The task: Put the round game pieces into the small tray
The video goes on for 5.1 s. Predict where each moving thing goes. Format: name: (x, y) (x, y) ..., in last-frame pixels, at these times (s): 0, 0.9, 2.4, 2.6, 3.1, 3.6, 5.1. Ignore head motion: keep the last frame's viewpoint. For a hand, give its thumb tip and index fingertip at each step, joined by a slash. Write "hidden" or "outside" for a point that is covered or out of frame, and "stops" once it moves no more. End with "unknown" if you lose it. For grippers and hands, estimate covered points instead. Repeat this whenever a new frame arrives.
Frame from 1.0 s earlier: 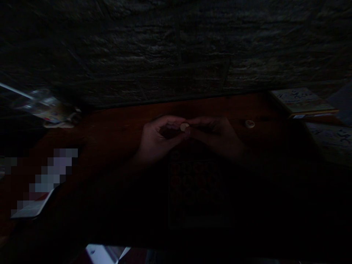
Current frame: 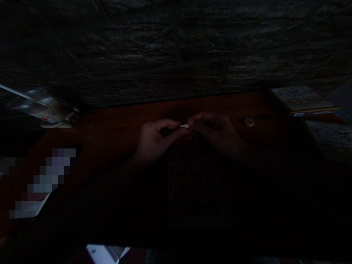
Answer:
left hand: (189, 130)/(186, 128) (187, 126)/(183, 137) (163, 136)/(167, 145) (163, 138)/(168, 145) (162, 138)/(168, 145) (151, 129)/(158, 136) (156, 136)/(154, 132)
right hand: (185, 120)/(187, 126) (182, 133)/(179, 125) (188, 224)/(174, 228) (191, 219)/(173, 230) (189, 225)/(166, 242) (201, 175)/(194, 176) (216, 127)/(210, 127)

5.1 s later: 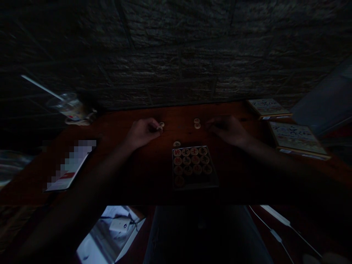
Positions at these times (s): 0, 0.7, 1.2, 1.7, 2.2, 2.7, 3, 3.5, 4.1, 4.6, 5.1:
round wooden chess piece: (160, 128) (178, 114) (181, 123) (184, 123) (184, 123) (185, 124) (186, 123) (186, 124) (184, 124) (185, 122) (187, 122)
left hand: (161, 132)/(159, 130) (183, 117)/(179, 112) (186, 123)/(181, 121) (187, 127)/(185, 120) (187, 127)/(185, 120) (188, 131)/(187, 123) (188, 133)/(188, 121) (189, 131)/(189, 121) (188, 129)/(187, 121) (187, 122)/(185, 120) (189, 129)/(189, 119)
right hand: (208, 126)/(204, 127) (191, 121)/(189, 124) (187, 117)/(185, 118) (181, 124)/(182, 125) (182, 126)/(183, 125) (181, 125)/(185, 128) (181, 125)/(186, 126) (181, 125)/(187, 128) (181, 125)/(184, 127) (183, 126)/(183, 127) (184, 123)/(187, 126)

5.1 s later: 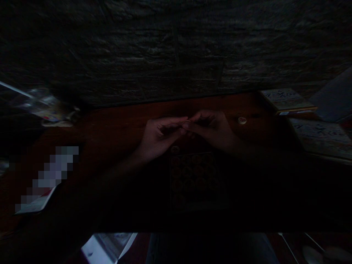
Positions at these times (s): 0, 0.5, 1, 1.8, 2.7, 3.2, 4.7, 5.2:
round wooden chess piece: (186, 122) (182, 121) (184, 123) (181, 124) (184, 126) (182, 125) (178, 120) (182, 124)
left hand: (189, 131)/(189, 119) (188, 129)/(187, 116) (187, 123)/(186, 119) (188, 131)/(186, 119) (189, 134)/(187, 121) (187, 132)/(185, 122) (183, 120)/(184, 115) (185, 124)/(188, 123)
right hand: (183, 126)/(187, 128) (184, 121)/(183, 129) (184, 122)/(185, 124) (181, 128)/(180, 122) (182, 125)/(178, 120) (182, 123)/(180, 120) (185, 124)/(183, 119) (183, 132)/(180, 123)

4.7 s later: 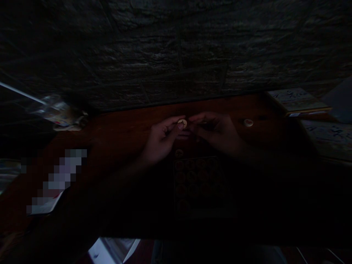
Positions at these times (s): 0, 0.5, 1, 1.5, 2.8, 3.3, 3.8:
round wooden chess piece: (182, 124) (186, 128) (188, 130) (191, 126) hidden hidden hidden
left hand: (187, 124)/(187, 119) (189, 128)/(192, 127) (189, 130)/(190, 121) (178, 119)/(182, 120) (189, 133)/(193, 134) stops
right hand: (188, 128)/(187, 123) (187, 135)/(184, 126) (185, 138)/(184, 131) (188, 133)/(188, 125) (206, 218)/(182, 212) (215, 213)/(192, 216) (207, 219)/(189, 216)

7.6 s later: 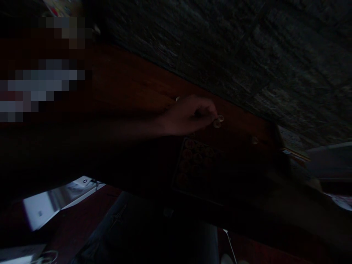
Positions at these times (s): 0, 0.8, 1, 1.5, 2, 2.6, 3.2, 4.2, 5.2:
round wooden chess piece: (191, 134) (191, 134) (191, 134) (193, 132) (196, 118) (216, 124) (218, 123) (220, 122) (223, 124)
left hand: (213, 118)/(215, 122) (198, 99)/(201, 103) (197, 120)/(200, 122) (196, 136)/(194, 134) (201, 119)/(200, 118) (218, 132)/(218, 124) (217, 130)/(221, 123) (221, 129)/(221, 124) (222, 134)/(228, 124)

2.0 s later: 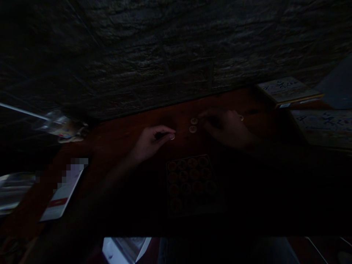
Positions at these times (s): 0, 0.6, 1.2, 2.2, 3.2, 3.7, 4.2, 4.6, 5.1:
round wooden chess piece: (172, 136) (184, 135) (186, 134) stops
left hand: (176, 136)/(176, 133) (188, 142)/(187, 133) (189, 139)/(189, 130) (189, 137)/(187, 132) (192, 141)/(191, 130) (187, 135)/(187, 128) (190, 139)/(186, 126) (190, 139)/(186, 132) (188, 138)/(187, 129)
right hand: (203, 121)/(197, 121) (185, 136)/(183, 137) (185, 136)/(184, 137) (182, 138)/(182, 137) (184, 140)/(185, 135) (182, 135)/(182, 133) (183, 136)/(180, 133) (182, 138)/(179, 135) (182, 134)/(183, 134)

